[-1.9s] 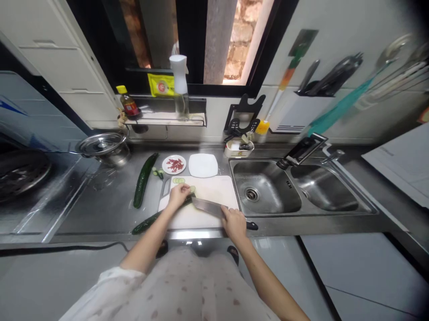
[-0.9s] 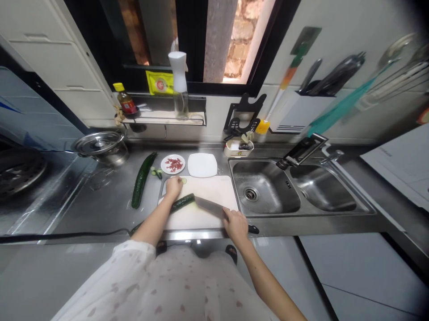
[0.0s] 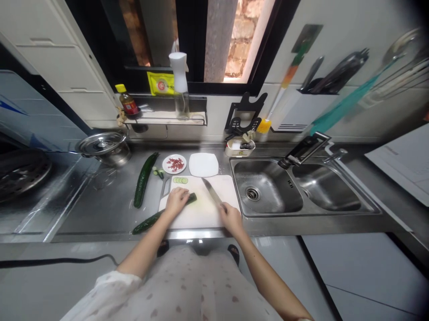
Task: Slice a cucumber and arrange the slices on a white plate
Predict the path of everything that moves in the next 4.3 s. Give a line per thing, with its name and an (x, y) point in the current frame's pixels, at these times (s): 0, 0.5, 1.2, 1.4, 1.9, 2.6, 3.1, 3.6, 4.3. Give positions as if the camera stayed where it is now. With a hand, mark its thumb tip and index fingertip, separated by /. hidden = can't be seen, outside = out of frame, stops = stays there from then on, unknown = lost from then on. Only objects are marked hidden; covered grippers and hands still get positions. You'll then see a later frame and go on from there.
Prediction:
kitchen knife with black handle: (216, 198) (203, 197) (199, 197) (200, 198) (205, 209) (201, 204) stops
left hand: (188, 194)/(189, 192) (193, 198)/(195, 196) stops
right hand: (221, 206)/(219, 206) (206, 202)/(206, 205) (203, 204)/(203, 205) (204, 206)/(203, 205) (210, 216)/(208, 217) (206, 210)/(204, 210) (209, 215)/(206, 215) (206, 211)/(203, 210) (206, 212)/(203, 212)

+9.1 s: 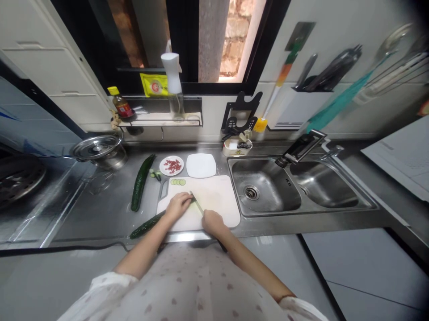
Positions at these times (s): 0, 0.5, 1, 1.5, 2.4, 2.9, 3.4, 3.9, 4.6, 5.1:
kitchen knife with black handle: (200, 209) (197, 204) (201, 206) (209, 201) (216, 208) (217, 207) (217, 206) (217, 207) (212, 199) (203, 202)
long cucumber with a cut end: (160, 218) (159, 224) (157, 228) (162, 221) (162, 221) (162, 221) (162, 221) (162, 221) (158, 224) (161, 225)
thin cucumber slice: hidden hidden (194, 196) (194, 195) (196, 193) (185, 184) stops
left hand: (190, 200)/(194, 198) (190, 200)/(194, 198) (190, 201)/(193, 197) (181, 192)/(182, 189) (193, 193)/(193, 192) (182, 183)/(183, 181) (182, 182)/(184, 181) (183, 182)/(184, 183) (184, 197)/(185, 196) (190, 199)/(192, 197)
right hand: (206, 217)/(204, 217) (202, 211)/(200, 210) (205, 211)/(204, 211) (217, 203)/(214, 201) (225, 213)/(222, 204) (226, 213)/(223, 204) (227, 212)/(224, 204) (227, 213)/(224, 205) (215, 205)/(213, 207) (205, 207)/(205, 209)

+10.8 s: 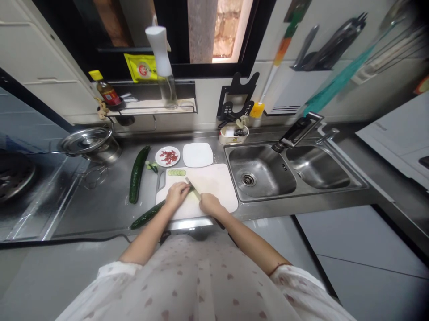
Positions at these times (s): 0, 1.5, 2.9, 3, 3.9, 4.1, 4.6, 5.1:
kitchen knife with black handle: (198, 194) (199, 198) (197, 195) (195, 192) (199, 195) (200, 197) (202, 202) (205, 201)
long cucumber with a cut end: (160, 208) (157, 207) (152, 209) stops
right hand: (203, 202)/(200, 201) (206, 205)/(203, 206) (203, 202)/(201, 202) (201, 199)/(199, 199) (204, 203)/(203, 203) (206, 205)/(204, 205) (209, 210)/(207, 210) (212, 208)/(210, 209)

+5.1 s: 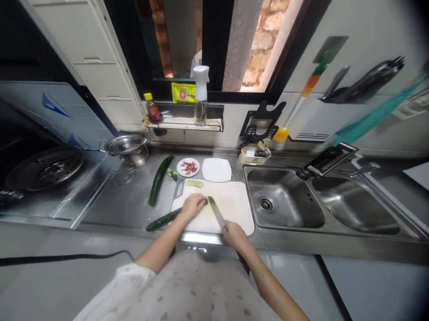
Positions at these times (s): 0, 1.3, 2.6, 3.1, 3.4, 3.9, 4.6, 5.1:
kitchen knife with black handle: (220, 218) (229, 216) (230, 215) (231, 216) (231, 215) (232, 215) (221, 204) (213, 206)
long cucumber with a cut end: (176, 215) (190, 206) (190, 206) (190, 206) (190, 206) (190, 206) (183, 212) (184, 212)
thin cucumber slice: (210, 201) (215, 205) (204, 186) stops
left hand: (205, 200)/(207, 201) (211, 203)/(212, 202) (200, 184)/(202, 184) (199, 186)/(202, 186) (200, 186)/(203, 187) (196, 186)/(199, 184) (203, 203)/(204, 200) (204, 202)/(206, 200)
right hand: (226, 227)/(223, 228) (236, 220)/(234, 211) (241, 225)/(237, 213) (241, 224)/(237, 213) (240, 224)/(236, 213) (239, 222)/(236, 214) (225, 212)/(223, 214) (217, 212)/(216, 213)

